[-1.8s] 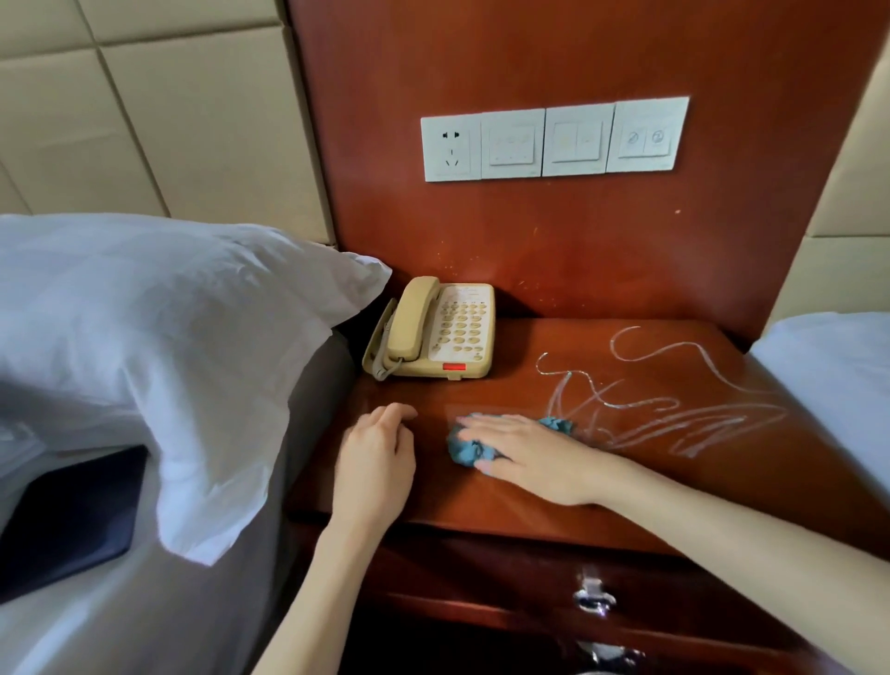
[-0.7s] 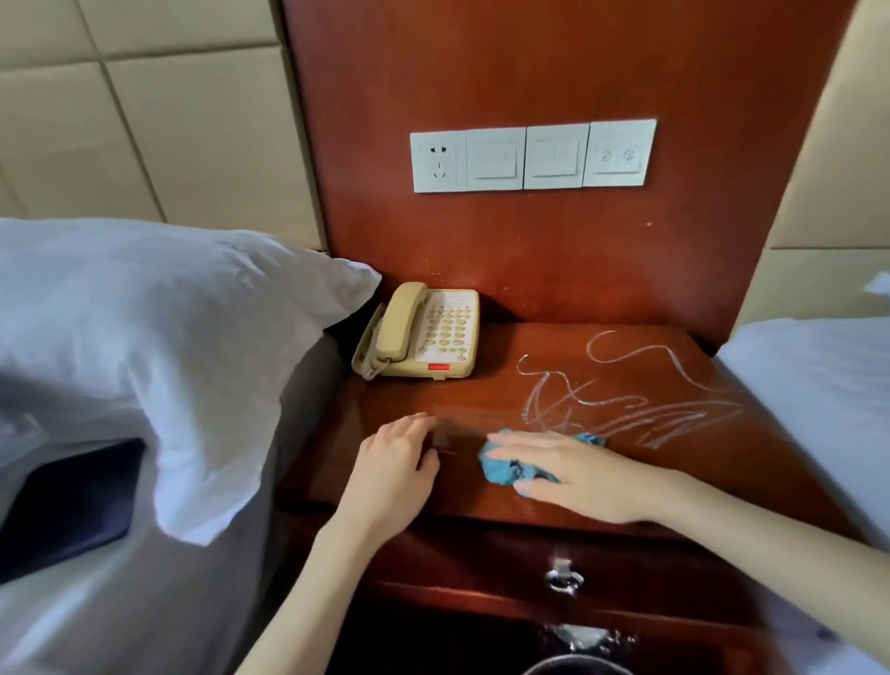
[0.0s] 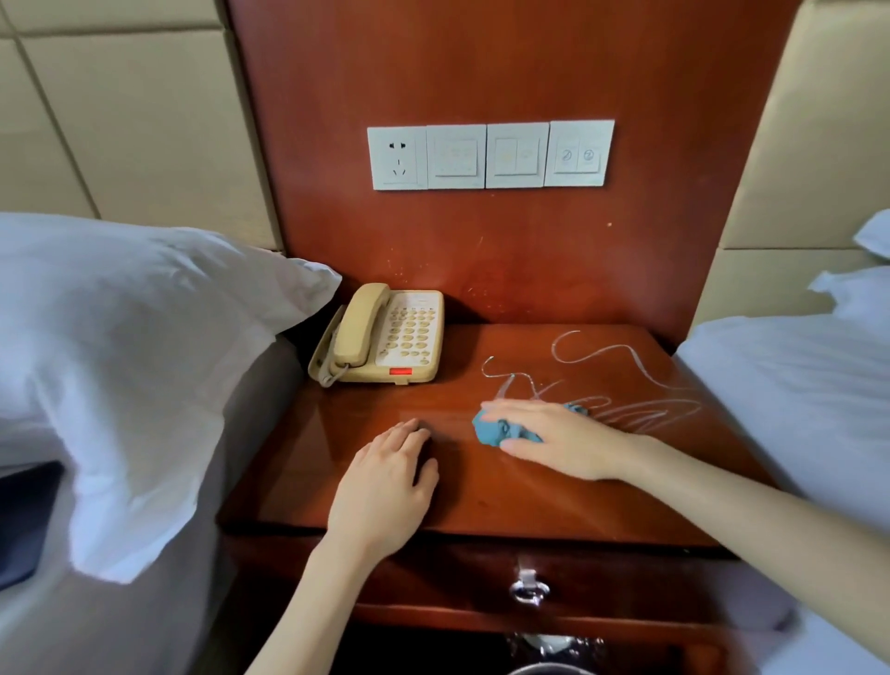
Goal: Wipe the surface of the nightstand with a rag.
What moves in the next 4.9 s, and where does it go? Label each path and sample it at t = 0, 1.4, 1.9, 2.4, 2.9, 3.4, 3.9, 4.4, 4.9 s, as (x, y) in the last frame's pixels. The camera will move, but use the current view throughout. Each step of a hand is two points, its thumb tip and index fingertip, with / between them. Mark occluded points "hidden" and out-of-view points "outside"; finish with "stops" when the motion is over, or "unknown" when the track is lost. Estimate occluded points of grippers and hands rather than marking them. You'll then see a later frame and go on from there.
blue rag: (501, 430) (485, 327) (499, 345) (543, 424) (539, 367) (542, 327) (550, 333) (569, 385) (589, 420)
left hand: (433, 454)/(430, 420) (422, 455)/(412, 430) stops
right hand: (502, 442)/(477, 411) (489, 324)/(490, 310) (505, 345)/(504, 335) (552, 432)/(533, 397) (546, 368)/(544, 350) (546, 327)/(550, 322) (553, 336)/(557, 327) (576, 393)/(571, 368) (596, 424)/(586, 389)

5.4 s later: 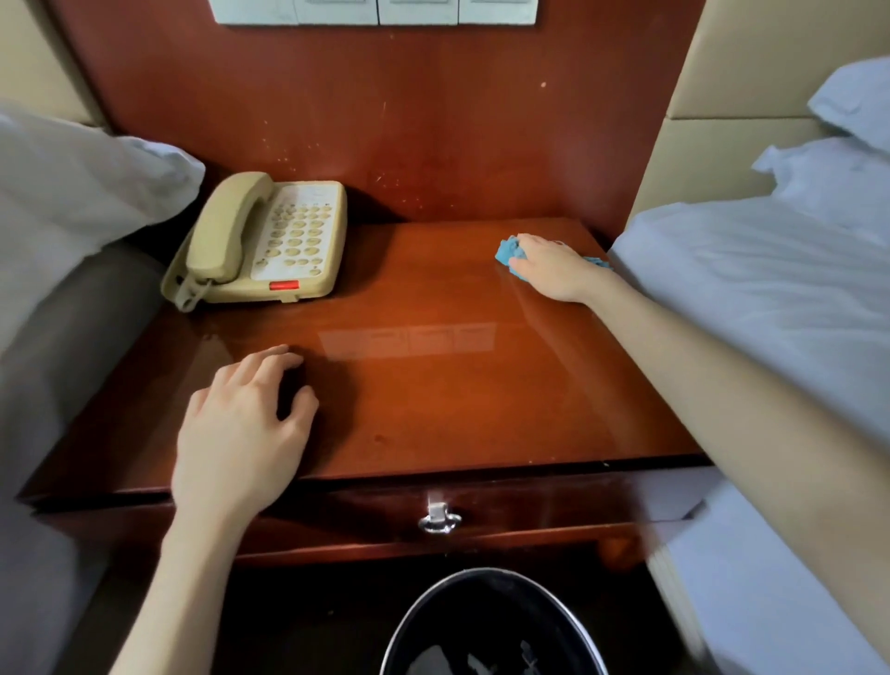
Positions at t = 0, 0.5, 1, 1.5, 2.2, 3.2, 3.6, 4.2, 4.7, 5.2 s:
blue rag: (510, 253) (512, 217) (533, 236) (551, 274) (563, 275) (551, 221) (566, 251) (583, 286) (593, 323) (613, 364)
right hand: (516, 254)/(518, 240) (519, 216)/(525, 205) (540, 238)/(547, 223) (558, 277)/(561, 258) (569, 276)/(572, 249) (553, 224)/(561, 208) (569, 254)/(575, 234) (588, 292)/(589, 266) (600, 330)/(596, 295) (619, 378)/(609, 335)

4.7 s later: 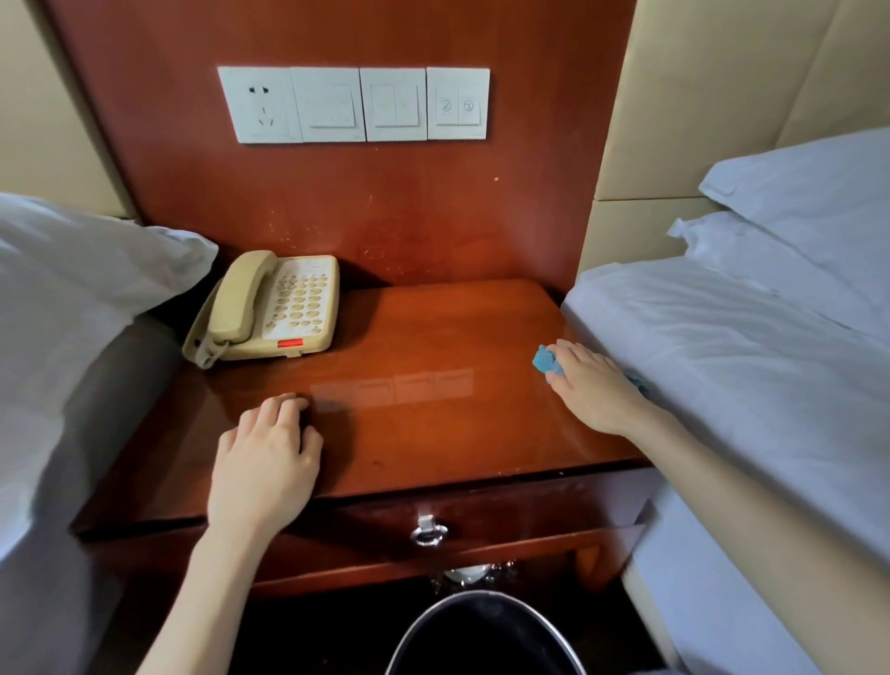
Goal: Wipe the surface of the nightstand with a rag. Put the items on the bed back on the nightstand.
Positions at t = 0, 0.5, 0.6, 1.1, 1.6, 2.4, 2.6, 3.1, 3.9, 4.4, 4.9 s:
blue rag: (547, 362) (563, 393) (568, 399) (576, 404) (609, 408) stops
left hand: (309, 428)/(303, 403) (310, 428)/(303, 403) (309, 428)/(302, 404) (309, 428)/(303, 402) (321, 402)/(326, 390) (172, 287)/(206, 280) (23, 242)/(76, 241) outside outside unknown
right hand: (551, 367)/(548, 339) (568, 404)/(558, 370) (574, 411)/(562, 376) (583, 411)/(573, 380) (542, 387)/(549, 365) (450, 261)/(430, 272) (382, 201)/(361, 212) (38, 177)/outside outside outside outside

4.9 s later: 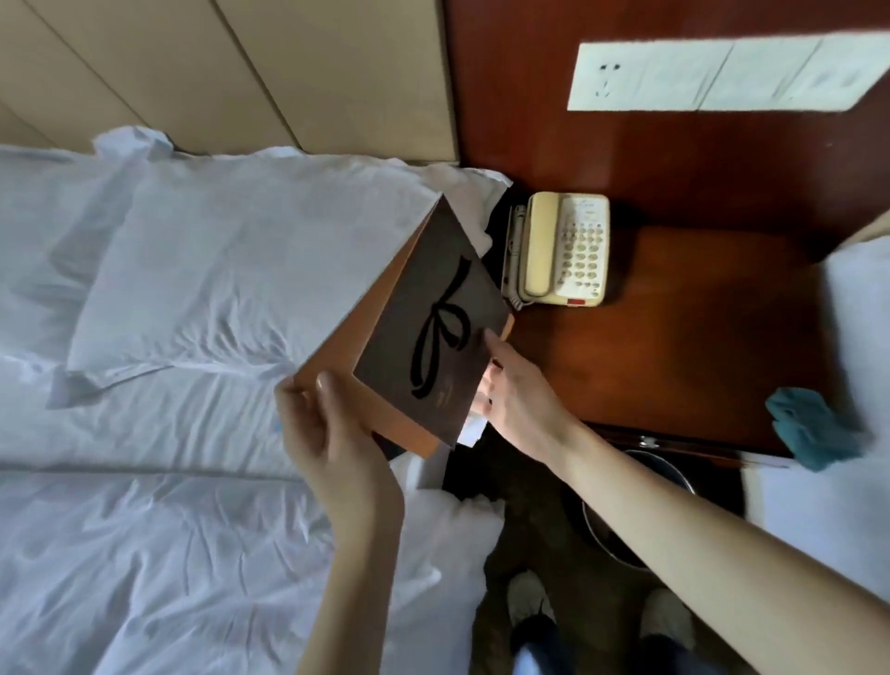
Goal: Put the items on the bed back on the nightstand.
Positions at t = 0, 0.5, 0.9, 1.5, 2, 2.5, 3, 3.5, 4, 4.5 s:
gray and orange booklet: (424, 334) (633, 336) (758, 365) (746, 328) (743, 270) (733, 274) (736, 274) (747, 266) stops
left hand: (322, 381)/(338, 394) (588, 359)/(605, 343) (713, 311)/(705, 278) (722, 315)/(739, 311) (718, 277)/(721, 254) (720, 280)/(709, 259) (710, 275)/(709, 279) (675, 309)/(689, 309) (512, 371)/(521, 363) (350, 460)/(360, 453)
right hand: (478, 332)/(458, 345) (681, 346)/(672, 318) (808, 320)/(782, 295) (838, 299)/(845, 274) (832, 290)/(815, 282) (816, 289)/(807, 280) (823, 293)/(819, 277) (814, 295)/(793, 296) (653, 328)/(639, 335) (458, 388)/(450, 391)

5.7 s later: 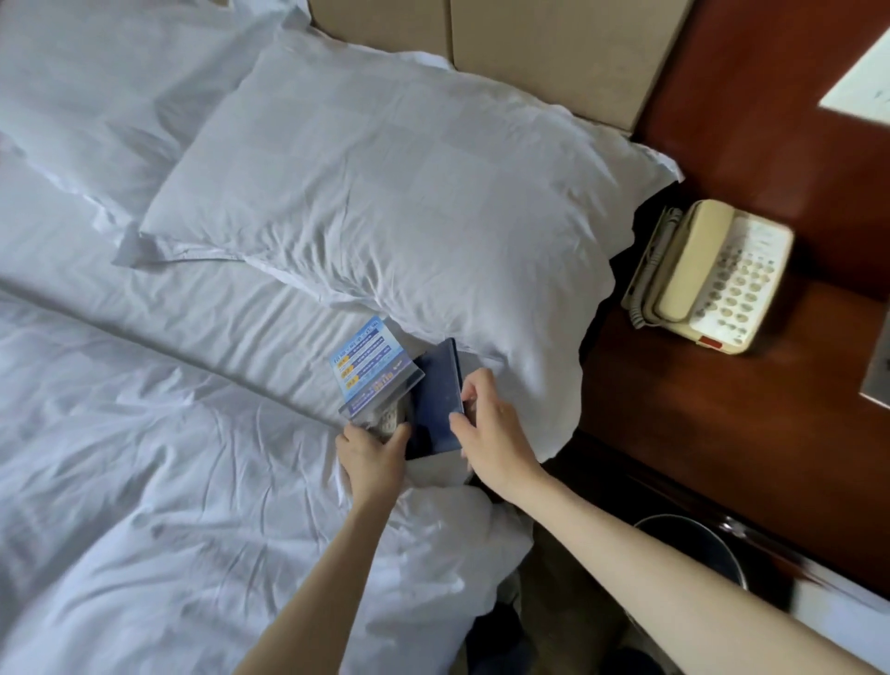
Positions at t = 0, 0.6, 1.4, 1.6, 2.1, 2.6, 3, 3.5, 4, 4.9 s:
dark blue notepad holder: (435, 401) (567, 415) outside outside outside outside outside stops
white remote control: (391, 419) (460, 451) (746, 431) (795, 428) (794, 392) (784, 387) (790, 376) (782, 355) (784, 345) (771, 334)
left hand: (404, 426)/(367, 435) (473, 476)/(454, 494) (776, 473)/(728, 465) (827, 469)/(778, 462) (820, 421)/(778, 420) (808, 414)/(766, 409) (803, 405)/(762, 387) (776, 378)/(751, 369) (769, 399)/(801, 371) (779, 400)/(773, 389)
right hand: (459, 413)/(470, 404) (640, 424)/(668, 414) outside outside outside outside outside outside (889, 448)/(879, 435) (884, 450)/(868, 443)

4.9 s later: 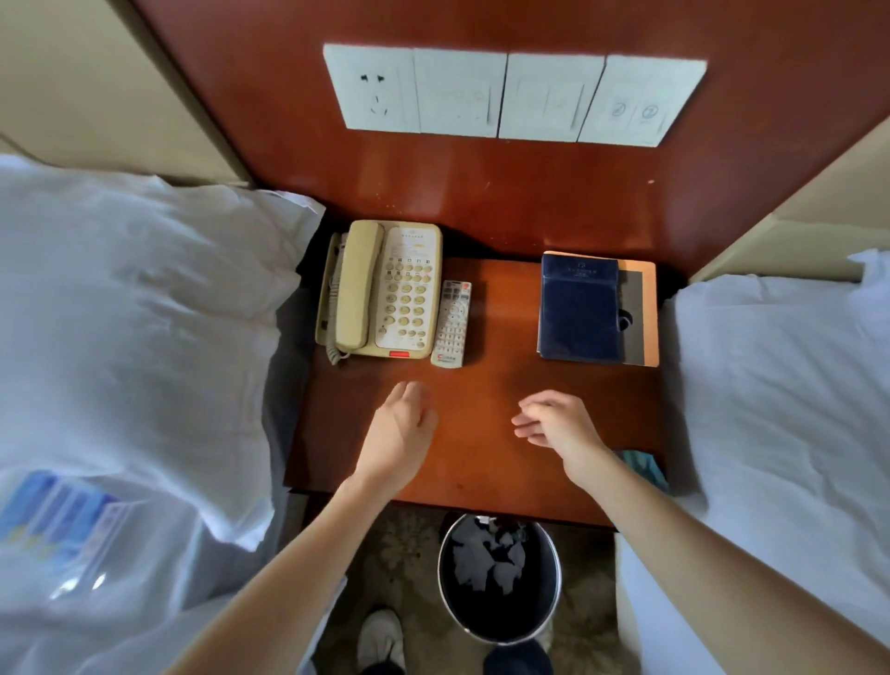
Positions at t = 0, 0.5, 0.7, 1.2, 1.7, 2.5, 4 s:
blue sign in acrylic stand: (61, 522) (61, 522) (61, 522) (68, 511) (62, 531) (254, 493) (501, 243)
left hand: (428, 402)/(431, 390) (190, 534)/(200, 520) (81, 588)/(89, 575) (80, 582)/(73, 564) (87, 606)/(70, 597) (176, 589)/(202, 578) (415, 481)/(395, 433)
right hand: (530, 410)/(518, 408) (339, 488)/(324, 491) (239, 535)/(227, 540) (135, 559)/(120, 561) (135, 545)/(131, 556) (231, 445)/(231, 447) (536, 207)/(521, 211)

